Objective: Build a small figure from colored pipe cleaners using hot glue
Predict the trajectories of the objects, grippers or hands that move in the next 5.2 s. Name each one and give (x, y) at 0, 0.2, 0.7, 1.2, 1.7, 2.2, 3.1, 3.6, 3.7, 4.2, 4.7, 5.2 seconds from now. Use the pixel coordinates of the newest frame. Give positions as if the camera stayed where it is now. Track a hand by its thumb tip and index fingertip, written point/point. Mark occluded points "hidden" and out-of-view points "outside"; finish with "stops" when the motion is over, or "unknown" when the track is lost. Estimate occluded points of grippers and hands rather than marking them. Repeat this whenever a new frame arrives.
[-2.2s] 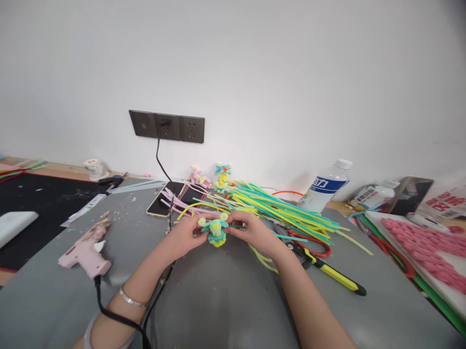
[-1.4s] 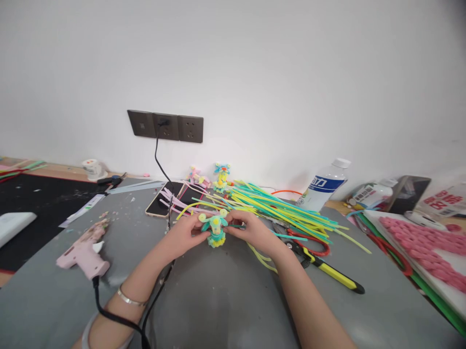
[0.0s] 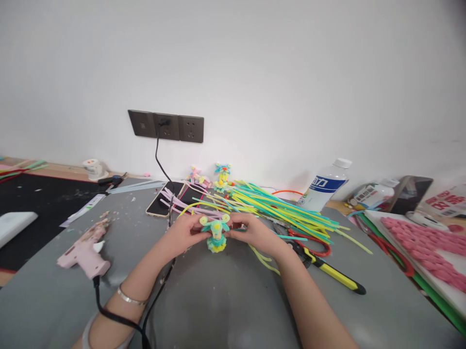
left hand: (215, 235)/(218, 228) (213, 234)/(217, 231) (214, 233)/(216, 229) (215, 232)/(217, 222) (216, 240)/(215, 223) (217, 239)/(217, 223) (217, 236)/(213, 215) (217, 243)/(215, 218) (216, 244)/(214, 218) (217, 243)/(213, 218) (217, 242)/(211, 222) (214, 242)/(213, 219)

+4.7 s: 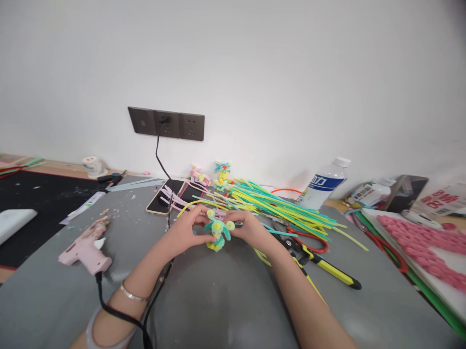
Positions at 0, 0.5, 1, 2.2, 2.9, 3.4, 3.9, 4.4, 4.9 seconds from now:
left hand: (217, 239)/(211, 220) (214, 239)/(213, 217) (214, 240)/(214, 219) (215, 234)/(210, 194) (213, 242)/(217, 206) (215, 245)/(223, 215) (215, 241)/(219, 216) (217, 236)/(216, 210) (211, 237)/(212, 207)

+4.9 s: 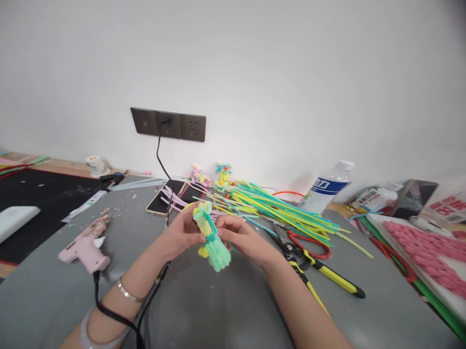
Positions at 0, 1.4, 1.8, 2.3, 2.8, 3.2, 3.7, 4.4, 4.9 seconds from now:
teal and yellow pipe cleaner figure: (211, 238) (207, 209) (208, 208) (205, 209) (202, 214) (206, 209) (216, 202) stops
long teal pipe cleaner: hidden (225, 251) (224, 250) (222, 252) (214, 271) (165, 281) (173, 268) (171, 270) (178, 262)
long yellow-green pipe cleaner: (264, 265) (264, 265) (264, 265) (264, 265) (240, 288) (153, 314) stops
short yellow-green pipe cleaner: hidden hidden hidden hidden (237, 290) (163, 309) (167, 296) stops
left hand: (209, 239)/(211, 208) (209, 215)/(201, 199) (205, 208)/(203, 200) (208, 213)/(209, 209) (208, 215)/(210, 213) (208, 213)/(207, 205) (208, 215)/(205, 211) (208, 218)/(212, 208) (205, 215)/(209, 207)
right hand: (214, 231)/(219, 238) (207, 223)/(214, 220) (209, 221)/(215, 217) (207, 223)/(214, 221) (209, 222)/(207, 214) (210, 223)/(212, 217) (218, 213)/(222, 207) (216, 217)/(219, 207) (219, 217)/(219, 209)

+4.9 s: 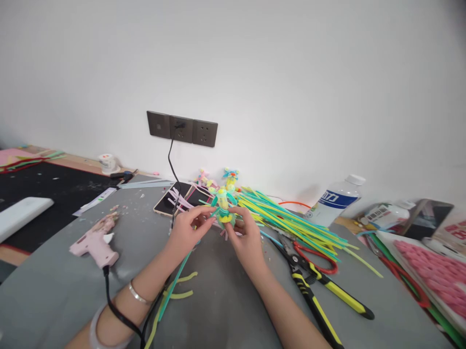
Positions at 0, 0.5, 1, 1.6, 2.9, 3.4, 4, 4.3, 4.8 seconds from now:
teal and yellow pipe cleaner figure: (224, 206) (247, 199) (282, 192) (278, 191) (254, 197) (235, 202) stops
long teal pipe cleaner: (183, 264) (198, 230) (235, 204) (244, 187) (217, 195) (202, 200) (197, 212) (194, 216) (183, 251)
left hand: (213, 219)/(216, 211) (215, 214)/(217, 212) (202, 285)/(205, 265) (173, 283)/(181, 293) (234, 218)/(237, 203) (231, 217)/(225, 201) (230, 219)/(227, 211) (228, 220)/(229, 207) (232, 222)/(227, 209)
right hand: (226, 222)/(226, 213) (245, 208)/(254, 204) (277, 200)/(288, 199) (273, 201)/(282, 199) (252, 210)/(260, 205) (235, 218)/(239, 210) (234, 222)/(233, 214) stops

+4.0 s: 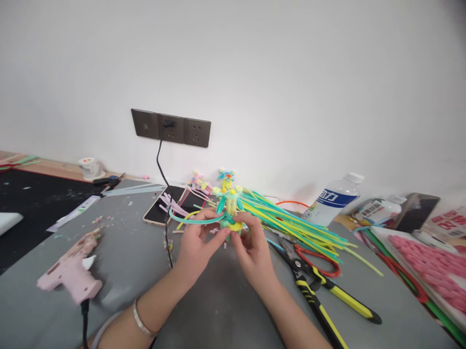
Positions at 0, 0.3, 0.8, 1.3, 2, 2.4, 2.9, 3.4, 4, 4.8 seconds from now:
teal and yellow pipe cleaner figure: (232, 210) (235, 212) (234, 212) (234, 211) (224, 209) (222, 213) (223, 213) (226, 211) (230, 210) (235, 208)
long teal pipe cleaner: (191, 222) (189, 228) (176, 271) (163, 271) (219, 284) (234, 286) (174, 273) (202, 285) (216, 287) (193, 285)
left hand: (229, 228)/(224, 220) (226, 230)/(227, 215) (231, 233)/(225, 218) (224, 224)/(223, 218) (222, 223)/(226, 225) (219, 222)/(220, 225) (219, 222)/(212, 223) (218, 220)/(214, 219) (218, 222)/(221, 218) (219, 218)/(221, 217)
right hand: (233, 231)/(231, 223) (232, 233)/(228, 222) (233, 234)/(229, 224) (234, 229)/(230, 221) (227, 232)/(223, 223) (224, 233)/(228, 224) (225, 230)/(231, 219) (225, 229)/(230, 221) (235, 218)/(236, 219) (238, 216)/(239, 218)

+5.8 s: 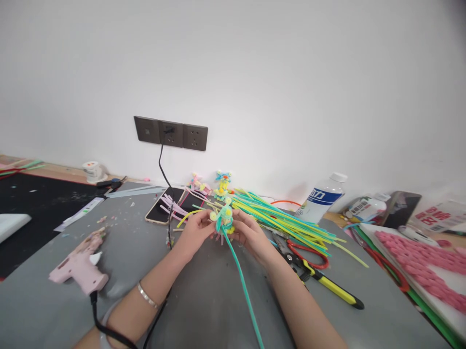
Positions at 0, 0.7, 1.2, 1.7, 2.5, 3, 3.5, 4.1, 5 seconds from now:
teal and yellow pipe cleaner figure: (224, 219) (226, 238) (224, 248) (224, 242) (226, 238) (233, 239) (239, 254) (239, 251) (238, 239)
long teal pipe cleaner: (242, 283) (238, 292) (227, 298) (212, 298) (210, 291) (221, 275) (238, 276) (234, 235) (231, 273)
left hand: (226, 222)/(221, 223) (232, 232)/(225, 235) (226, 242)/(225, 243) (227, 237)/(223, 234) (219, 239)/(232, 224) (225, 242)/(229, 228) (229, 257)/(235, 244) (231, 258)/(232, 242) (234, 231)/(226, 238)
right hand: (230, 220)/(226, 217) (233, 227)/(227, 224) (233, 235)/(225, 231) (232, 222)/(230, 230) (229, 223)/(231, 224) (242, 212)/(243, 218) (243, 210)/(246, 216) (268, 199)/(270, 207) (241, 213)/(242, 215)

